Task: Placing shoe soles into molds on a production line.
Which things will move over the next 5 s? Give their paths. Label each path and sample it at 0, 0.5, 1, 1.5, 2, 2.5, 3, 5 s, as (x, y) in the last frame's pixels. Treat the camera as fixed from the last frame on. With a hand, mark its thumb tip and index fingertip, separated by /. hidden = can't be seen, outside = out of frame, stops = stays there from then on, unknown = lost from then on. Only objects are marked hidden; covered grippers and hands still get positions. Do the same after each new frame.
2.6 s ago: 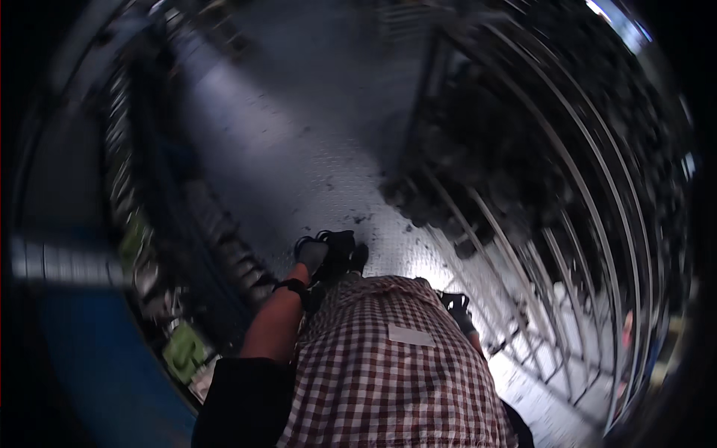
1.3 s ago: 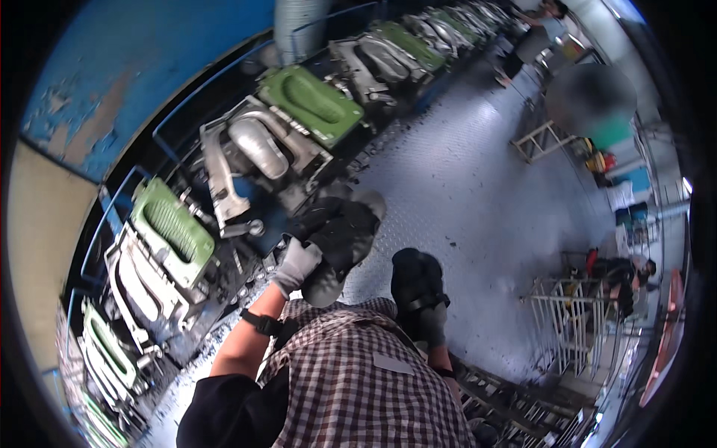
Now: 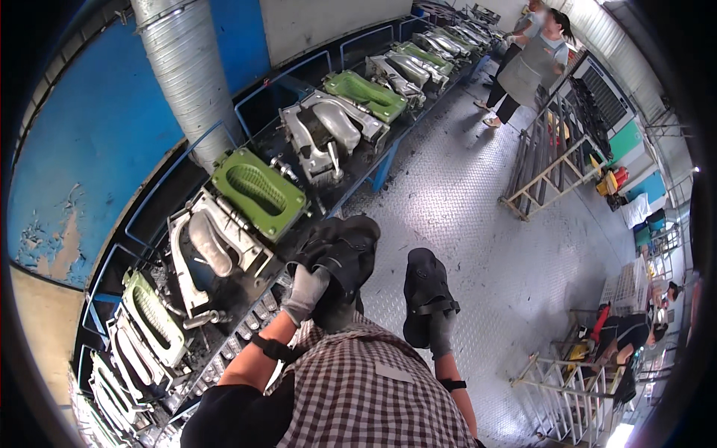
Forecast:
bunch of black sandal uppers: (338, 263) (394, 171) (416, 122) (475, 95) (489, 81) (469, 38) (452, 49) (479, 51)
bunch of black sandal uppers: (427, 293) (457, 199) (477, 137) (523, 129) (539, 146) (529, 128) (520, 114) (536, 99)
left hand: (327, 265)/(326, 249) (376, 172)/(376, 165) (408, 124)/(404, 117) (466, 87)/(467, 88) (481, 73)/(480, 75) (468, 37)/(463, 34) (462, 57)/(451, 52) (484, 57)/(478, 55)
right hand: (435, 303)/(440, 296) (465, 221)/(464, 224) (479, 153)/(476, 154) (516, 142)/(512, 143) (529, 160)/(527, 161) (534, 145)/(534, 150) (523, 130)/(523, 133) (531, 110)/(532, 113)

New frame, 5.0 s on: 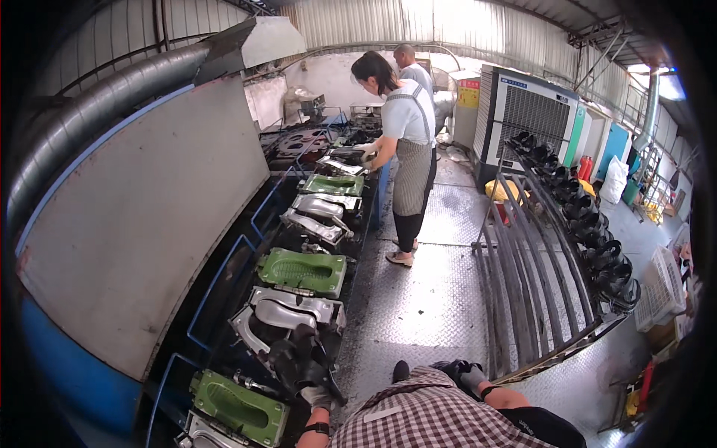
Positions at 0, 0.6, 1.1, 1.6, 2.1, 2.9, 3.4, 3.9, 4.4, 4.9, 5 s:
bunch of black sandal uppers: (300, 361) (317, 326) (274, 349) (307, 296) (321, 252) (342, 143) hidden hidden hidden hidden hidden
bunch of black sandal uppers: (454, 372) (447, 345) (401, 254) (348, 235) (361, 194) (360, 129) (352, 119) hidden hidden hidden hidden
black sandal upper with bright blue insole: hidden hidden hidden hidden hidden hidden (334, 148) (323, 170) (314, 210) (326, 217) (327, 215)
left hand: (313, 377)/(302, 376) (326, 330)/(327, 342) (278, 351)/(273, 346) (312, 295)/(304, 297) (325, 252)/(315, 256) (344, 141)/(347, 150) (345, 142)/(340, 144) (301, 214)/(303, 223) (324, 229)/(327, 229) (312, 207)/(308, 223) (313, 204)/(304, 217)
right hand: (451, 374)/(455, 370) (457, 346)/(457, 344) (411, 257)/(410, 253) (357, 244)/(350, 244) (379, 211)/(372, 206) (367, 136)/(368, 134) (355, 155)/(350, 151) (339, 163)/(335, 166) (335, 206)/(326, 208) stops

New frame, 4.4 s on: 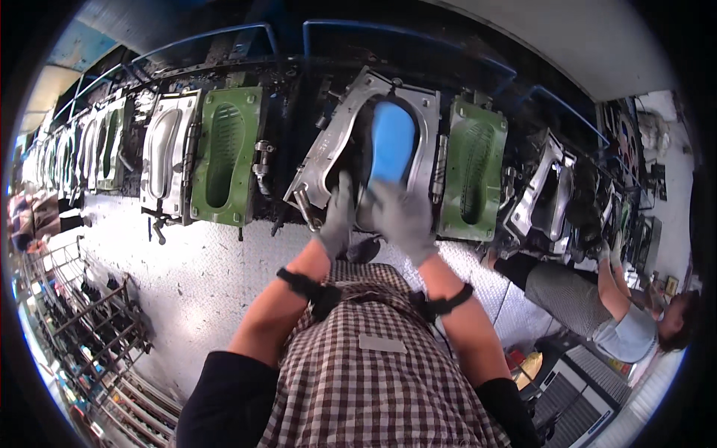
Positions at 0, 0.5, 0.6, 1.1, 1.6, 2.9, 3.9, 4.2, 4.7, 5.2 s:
black sandal upper with bright blue insole: (390, 151) (374, 177) (379, 177) (402, 156) (434, 142) (445, 163) stops
black sandal upper with pale blue insole: hidden hidden hidden hidden (585, 205) (557, 222) (584, 207) (582, 214) stops
black sandal upper with pale blue insole: hidden hidden hidden hidden hidden hidden hidden (601, 243) (624, 244) (638, 231)
black sandal upper: hidden hidden hidden hidden hidden hidden hidden (615, 236) (654, 252) (654, 252)
left hand: (348, 175)/(366, 177) (382, 148)/(367, 142) (385, 149)/(373, 134) (407, 132)/(390, 118) (425, 145)/(395, 119) (545, 264)/(541, 250) (580, 230)/(586, 203) (591, 214)/(590, 198) (625, 262)/(624, 242) (613, 223)/(606, 217)
right hand: (380, 198)/(378, 179) (390, 190)/(402, 172) (391, 192)/(403, 178) (420, 172)/(437, 137) (576, 224)/(580, 242) (560, 252)/(562, 241) (600, 259)/(615, 251) (606, 258)/(609, 251) (619, 267)/(618, 260) (639, 244)/(640, 238)

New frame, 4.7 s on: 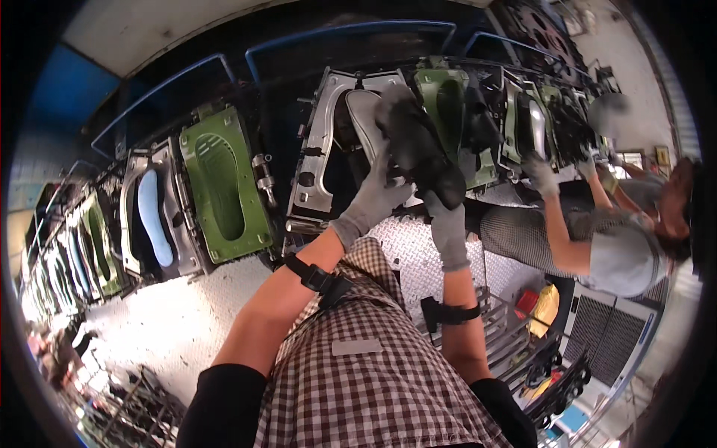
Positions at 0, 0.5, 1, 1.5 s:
black sandal upper with pale blue insole: (420, 146) (429, 100) (374, 152) (371, 163)
left hand: (410, 185)/(396, 147) (356, 131)/(359, 127) (340, 177)/(375, 176) (374, 136)/(356, 111)
right hand: (426, 195)/(431, 179) (451, 123)/(454, 109) (393, 216)/(379, 193) (384, 180)/(395, 163)

